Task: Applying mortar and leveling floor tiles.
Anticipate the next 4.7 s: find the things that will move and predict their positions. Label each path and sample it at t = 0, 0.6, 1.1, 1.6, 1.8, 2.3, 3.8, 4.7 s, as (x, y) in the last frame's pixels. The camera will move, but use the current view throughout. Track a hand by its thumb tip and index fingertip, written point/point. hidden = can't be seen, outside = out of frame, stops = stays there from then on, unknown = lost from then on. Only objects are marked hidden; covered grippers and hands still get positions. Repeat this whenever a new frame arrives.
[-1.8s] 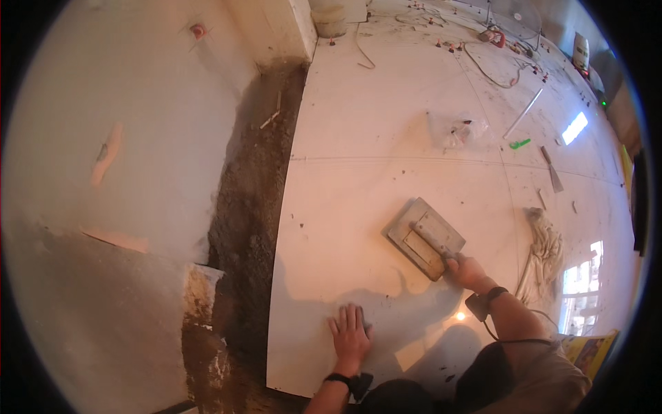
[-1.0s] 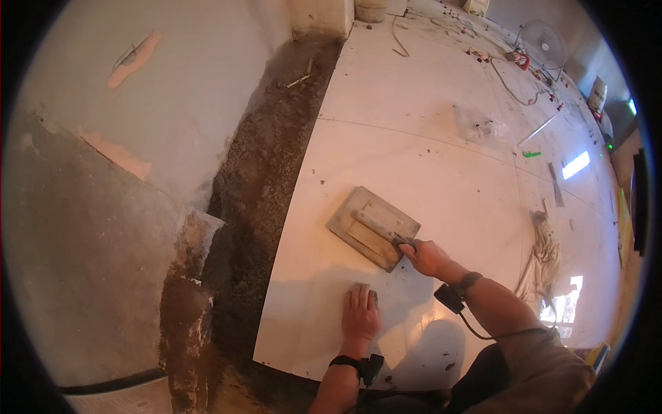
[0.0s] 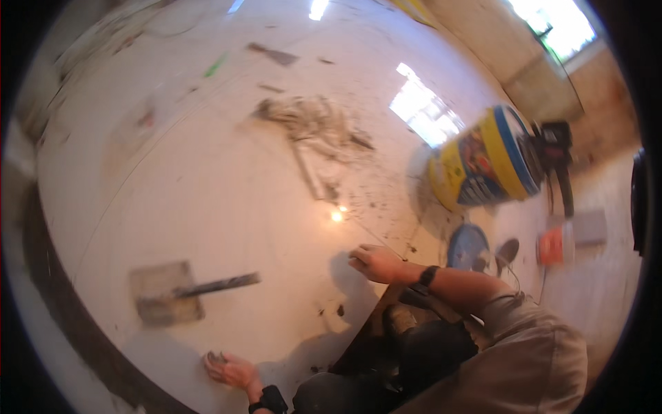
rectangular tile beater paddle with handle: (176, 293) (176, 293) (176, 293) (176, 293) (176, 293) (176, 293) (172, 295) (343, 360)
left hand: (222, 355)/(209, 354) (216, 347)/(197, 341) (375, 267)/(375, 244) (289, 283)/(278, 261) (262, 301)/(242, 286) (266, 301)/(247, 286) (212, 353)/(191, 347) (204, 344)/(184, 338)
right hand: (351, 268)/(351, 260) (412, 255)/(411, 251) (406, 250)/(405, 249) (394, 253)/(393, 248) (386, 252)/(385, 248) (387, 254)/(384, 248) (209, 300)/(221, 291) (334, 399)/(335, 401)

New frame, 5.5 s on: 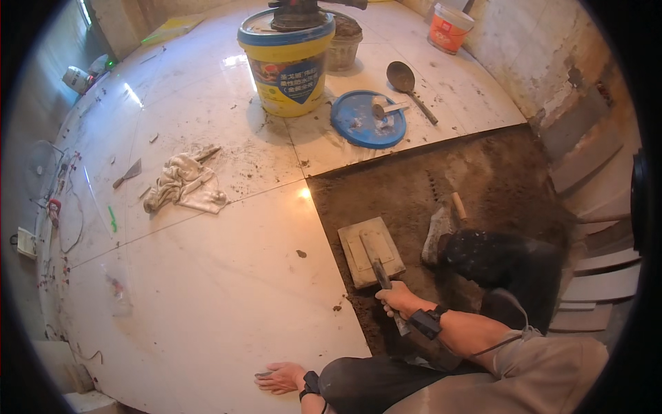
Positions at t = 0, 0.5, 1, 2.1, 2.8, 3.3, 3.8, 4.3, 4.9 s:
rectangular tile beater paddle with handle: (372, 254) (361, 251) (426, 209) (365, 262) (377, 261) (263, 259) (247, 303) (256, 293) (227, 306)
left hand: (268, 368)/(257, 379) (267, 368)/(257, 380) (267, 367)/(256, 379) (265, 368)/(254, 381) (268, 366)/(257, 377) (270, 365)/(259, 377) (270, 363)/(257, 376) (281, 374)/(264, 385) (299, 347)/(264, 370)
right hand: (378, 295)/(384, 294) (370, 298)/(376, 293) (413, 252)/(418, 252) (371, 308)/(376, 307) (382, 306)/(385, 302) (310, 292)/(318, 284) (281, 296)/(297, 291) (302, 273)/(310, 267) (265, 280)/(274, 274)

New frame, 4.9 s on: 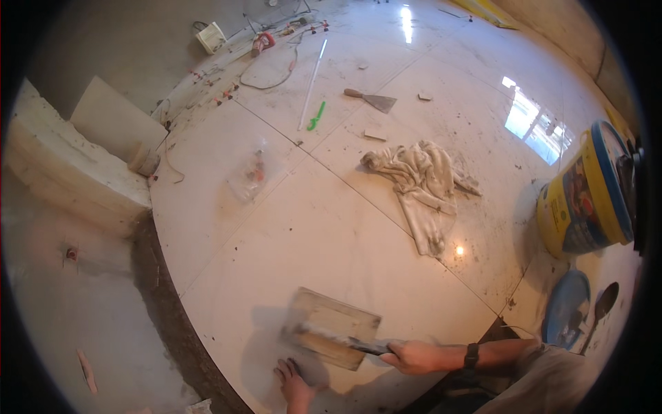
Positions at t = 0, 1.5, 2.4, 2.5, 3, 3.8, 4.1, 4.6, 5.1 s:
rectangular tile beater paddle with handle: (333, 330) (265, 301) (341, 325) (341, 332) (370, 345) (366, 345) (370, 338) (369, 340) (369, 344)
left hand: (325, 385)/(283, 361) (329, 380)/(296, 356) outside outside outside (390, 403)/(369, 390) (391, 413)/(381, 399) outside outside
right hand: (384, 358)/(393, 354) (297, 311)/(314, 305) (376, 344)/(389, 340) (374, 354)/(386, 349) (453, 345)/(464, 323) (418, 363)/(424, 355) (419, 353)/(427, 344) (420, 357)/(425, 345) (524, 342)/(526, 340)

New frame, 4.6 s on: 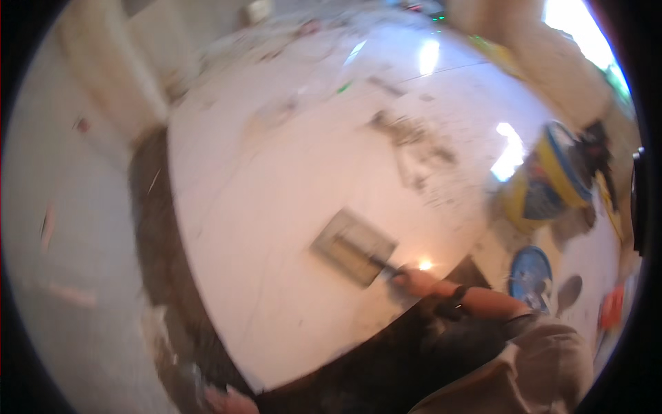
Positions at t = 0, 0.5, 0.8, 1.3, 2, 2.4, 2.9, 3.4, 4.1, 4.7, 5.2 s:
rectangular tile beater paddle with handle: (356, 248) (357, 246) (357, 246) (357, 246) (357, 246) (357, 246) (357, 246) (357, 246) (357, 246) (346, 211) (351, 213)
white ruler height gauge with round base: (547, 289) (547, 289) (547, 289) (538, 301) (364, 283) (271, 376) (243, 384) stops
left hand: (232, 388)/(212, 385) (270, 368)/(263, 361) (230, 321)/(232, 322) (236, 338)/(232, 334) (317, 374)/(304, 362) (278, 374)/(267, 365) (255, 369)/(247, 370) (253, 372)/(241, 373) (269, 383)/(252, 383) (304, 354)/(299, 355) (259, 379)/(252, 380)
right hand: (397, 280)/(401, 274) (492, 289)/(494, 290) (559, 270)/(562, 268) (540, 303)/(541, 304) (396, 294)/(386, 282) (282, 375)/(286, 378) (327, 312)/(331, 318) (343, 302)/(346, 308) (400, 263)/(401, 256) (392, 242)/(399, 253) (391, 240)/(400, 249)

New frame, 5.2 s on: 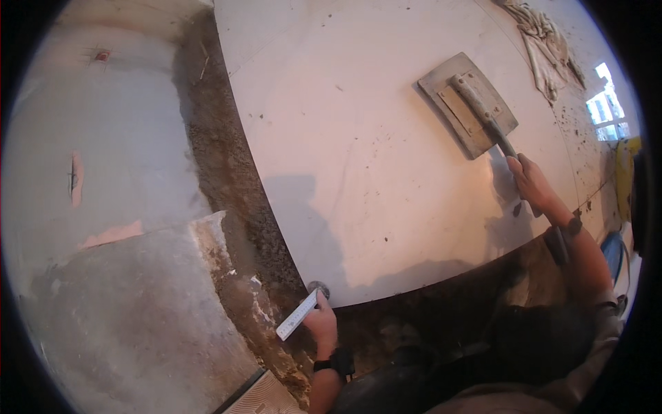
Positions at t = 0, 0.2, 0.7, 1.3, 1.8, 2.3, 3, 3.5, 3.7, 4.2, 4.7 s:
rectangular tile beater paddle with handle: (469, 107) (470, 106) (465, 110) (421, 170) (415, 153) (394, 74) (410, 96) (393, 82) (357, 52) (352, 52) (350, 55)
white ruler height gauge with round base: (301, 312) (317, 317) (306, 306) (304, 304) (307, 308) hidden hidden hidden hidden hidden hidden
left hand: (324, 296)/(316, 295) (332, 294)/(325, 295) (323, 287)/(318, 289) (321, 288)/(314, 288) (353, 289)/(346, 281) (360, 145)/(337, 129) (305, 47)/(285, 43) (299, 43)/(289, 44) (301, 45)/(294, 46) (285, 55)/(271, 52) (276, 73)/(257, 67)
right hand: (512, 158)/(518, 173) (509, 157)/(514, 170) (503, 161)/(506, 178) (479, 202)/(489, 201) (477, 192)/(485, 195) (458, 108)/(472, 119) (473, 138)/(483, 133) (444, 117)/(455, 122) (405, 81)/(418, 88) (392, 77)/(410, 87) (389, 83)/(406, 95)

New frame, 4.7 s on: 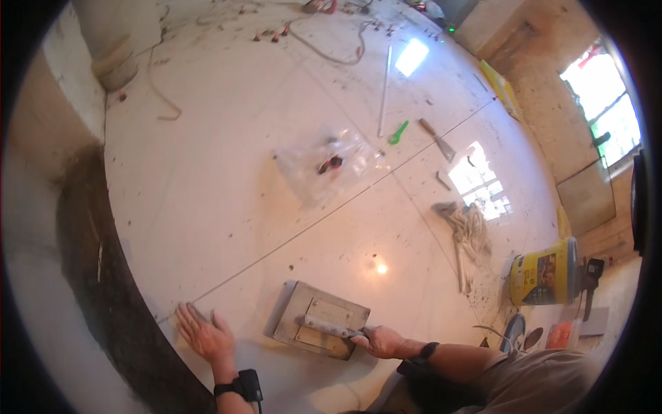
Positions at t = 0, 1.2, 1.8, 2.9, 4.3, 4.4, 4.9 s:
left hand: (214, 316)/(185, 305) (265, 277)/(249, 264) (266, 278)/(251, 264) (267, 279)/(255, 263) (268, 276)/(251, 263) stops
right hand: (357, 340)/(365, 338) (404, 194)/(395, 187) (399, 194)/(395, 189) (374, 198)/(374, 198) (381, 191)/(388, 174) (381, 187)/(388, 169) (362, 153)/(363, 140)

